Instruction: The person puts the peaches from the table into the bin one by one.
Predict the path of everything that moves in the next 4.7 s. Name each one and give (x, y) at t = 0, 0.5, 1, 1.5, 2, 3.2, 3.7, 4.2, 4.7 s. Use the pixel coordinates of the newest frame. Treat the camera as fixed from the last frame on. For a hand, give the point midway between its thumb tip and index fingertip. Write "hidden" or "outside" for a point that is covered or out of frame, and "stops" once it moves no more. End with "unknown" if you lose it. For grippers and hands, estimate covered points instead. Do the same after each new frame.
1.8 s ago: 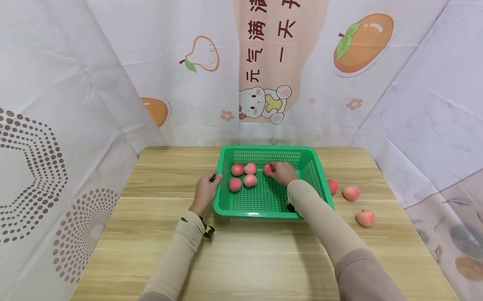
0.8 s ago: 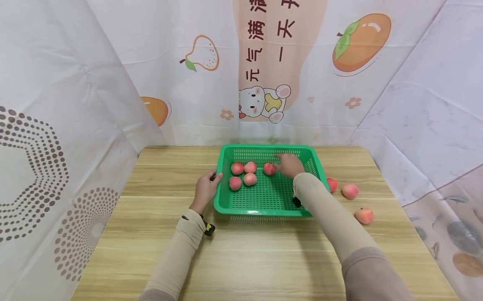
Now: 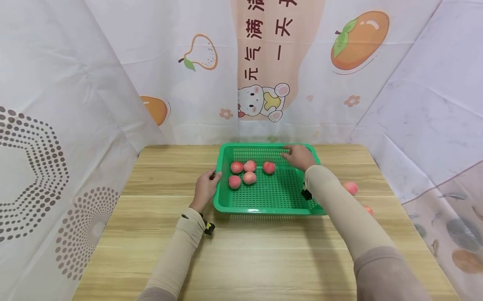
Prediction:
right hand: (287, 152) (297, 147) (312, 144) (325, 143) (330, 146) (336, 172) (334, 181) stops

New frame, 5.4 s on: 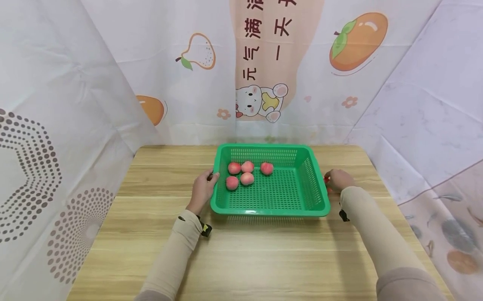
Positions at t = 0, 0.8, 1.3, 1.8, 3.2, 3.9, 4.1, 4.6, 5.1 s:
red peach: (328, 183) (329, 183) (328, 182) (328, 177) (328, 157) (320, 152) (318, 152) (313, 151) (306, 151)
right hand: (332, 182) (333, 182) (332, 181) (334, 177) (334, 156) (326, 150) (324, 150) (318, 150) (312, 151)

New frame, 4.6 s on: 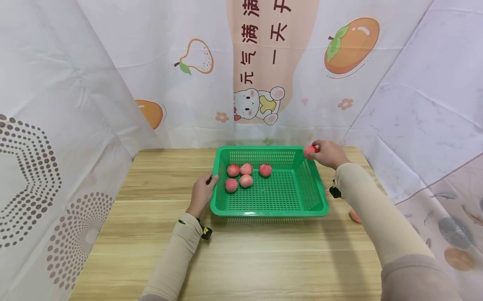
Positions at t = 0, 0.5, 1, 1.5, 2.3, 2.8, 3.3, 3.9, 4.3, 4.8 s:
red peach: (310, 152) (304, 153) (297, 155) (291, 159) (285, 168) (282, 174) stops
right hand: (315, 151) (309, 152) (302, 155) (296, 159) (288, 168) (286, 171) (285, 172) (284, 172) (286, 174) (287, 163)

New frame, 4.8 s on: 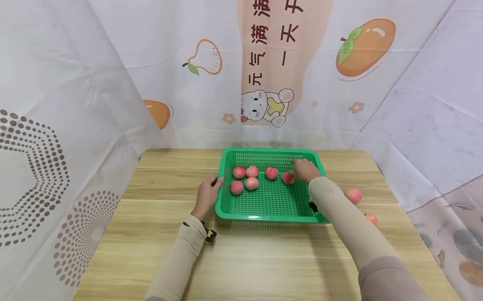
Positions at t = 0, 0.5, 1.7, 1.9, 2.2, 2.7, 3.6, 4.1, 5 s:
right hand: (295, 167) (297, 165) (318, 159) (324, 159) (334, 159) (347, 169) (358, 192) (361, 199) (360, 199)

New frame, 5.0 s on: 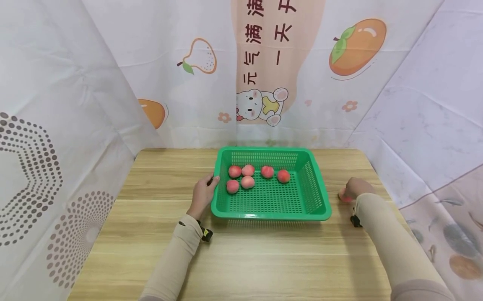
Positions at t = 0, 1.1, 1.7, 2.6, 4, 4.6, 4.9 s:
pale pink peach: (346, 196) (347, 195) (347, 195) (347, 194) (350, 174) (342, 165) (340, 163)
right hand: (354, 197) (353, 195) (351, 193) (354, 192) (355, 172) (346, 163) (343, 161)

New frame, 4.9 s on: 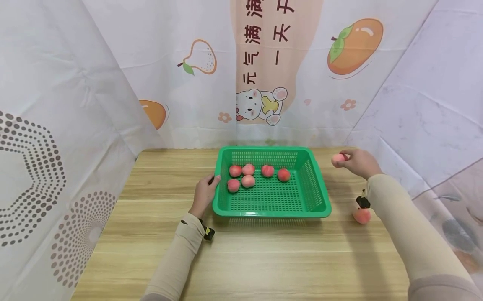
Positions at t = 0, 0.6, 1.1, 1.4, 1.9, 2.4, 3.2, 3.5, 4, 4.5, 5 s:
pale pink peach: (339, 160) (332, 156) (321, 153) (315, 153) (305, 154) (295, 158) (285, 166) (281, 169) (273, 174) (269, 180) (269, 184)
right hand: (342, 158) (335, 155) (325, 153) (318, 153) (308, 153) (300, 158) (289, 165) (284, 169) (274, 174) (272, 182) (271, 185)

